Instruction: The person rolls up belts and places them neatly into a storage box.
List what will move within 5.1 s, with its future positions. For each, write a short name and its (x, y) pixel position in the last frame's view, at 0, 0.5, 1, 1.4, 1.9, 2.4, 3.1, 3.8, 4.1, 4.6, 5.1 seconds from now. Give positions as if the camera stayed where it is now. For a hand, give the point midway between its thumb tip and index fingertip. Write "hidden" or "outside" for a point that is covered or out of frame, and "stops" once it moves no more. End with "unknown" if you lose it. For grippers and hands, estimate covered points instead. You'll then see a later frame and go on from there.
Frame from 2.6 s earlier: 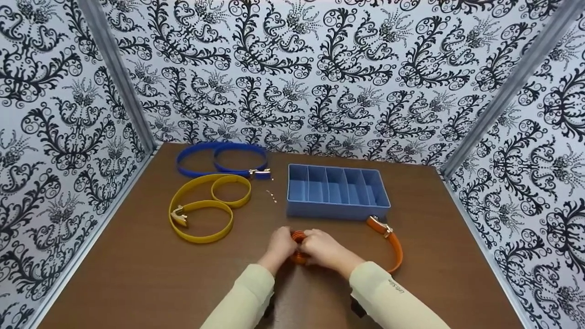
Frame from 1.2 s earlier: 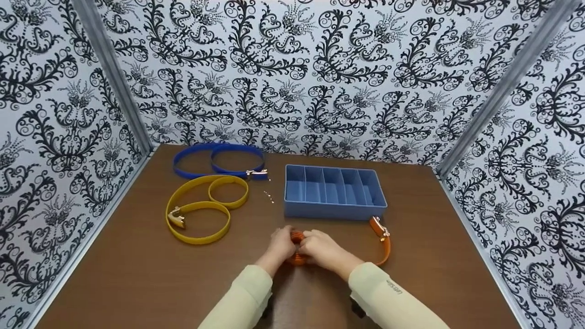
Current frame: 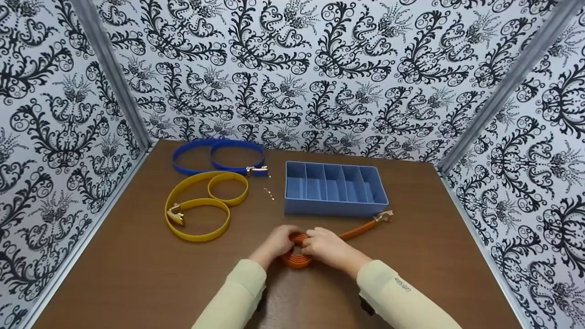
right hand: (306, 255) (306, 258) (310, 265) (310, 260) (312, 264) stops

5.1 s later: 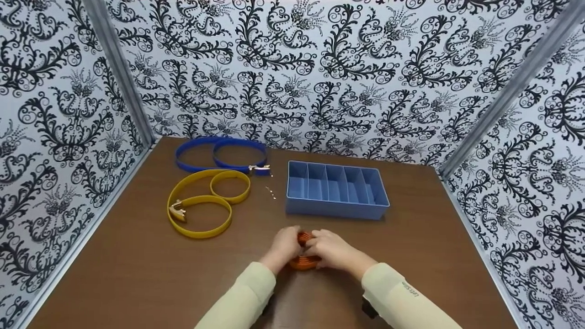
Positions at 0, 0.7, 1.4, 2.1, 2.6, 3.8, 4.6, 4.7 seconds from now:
orange belt: (303, 254) (300, 255) (299, 252) (302, 251) (300, 235) (296, 181) stops
left hand: (304, 245) (303, 246) (295, 259) (296, 256) (295, 245) (297, 190) stops
right hand: (310, 266) (309, 266) (309, 267) (309, 257) (339, 215) (343, 214) stops

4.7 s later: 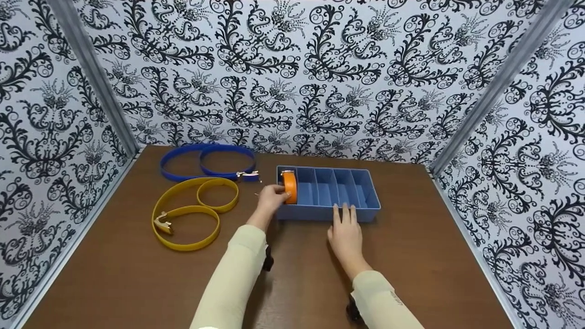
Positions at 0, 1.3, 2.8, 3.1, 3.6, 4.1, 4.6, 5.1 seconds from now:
left hand: (289, 194) (295, 190) (290, 190) (291, 190) (293, 191) (285, 191) (260, 207) (230, 226)

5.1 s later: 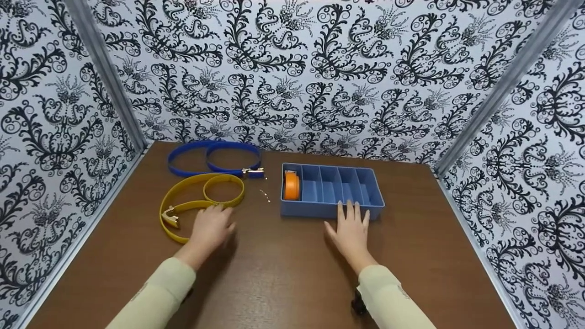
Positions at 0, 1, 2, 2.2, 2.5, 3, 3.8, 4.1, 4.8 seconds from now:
yellow belt: (198, 207) (199, 208) (221, 214) (226, 214) (236, 217) (256, 223) (270, 225) (270, 228) (276, 236)
left hand: (236, 221) (185, 231) (217, 242) (225, 243) (238, 245) (265, 244) (274, 237) (261, 234) (259, 234)
right hand: (334, 215) (297, 254) (281, 272) (280, 272) (279, 266) (284, 258) (294, 259) (295, 261) (304, 256)

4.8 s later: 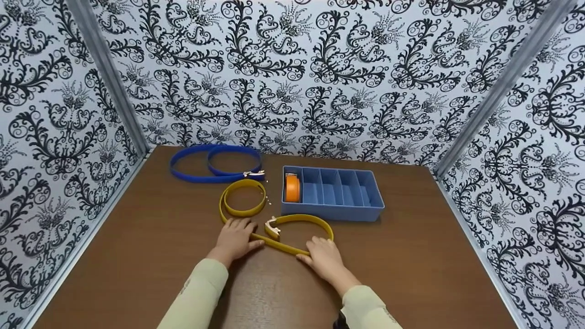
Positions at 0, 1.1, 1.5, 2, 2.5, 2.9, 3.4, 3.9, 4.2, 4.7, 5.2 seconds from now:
yellow belt: (277, 238) (293, 242) (301, 242) (314, 241) (323, 237) (323, 237) (324, 236) (323, 235) (324, 234) (324, 235) (323, 243)
right hand: (305, 258) (340, 259) (357, 260) (378, 258) (389, 252) (387, 251) (386, 250) (385, 248) (386, 248) (386, 249) (369, 244)

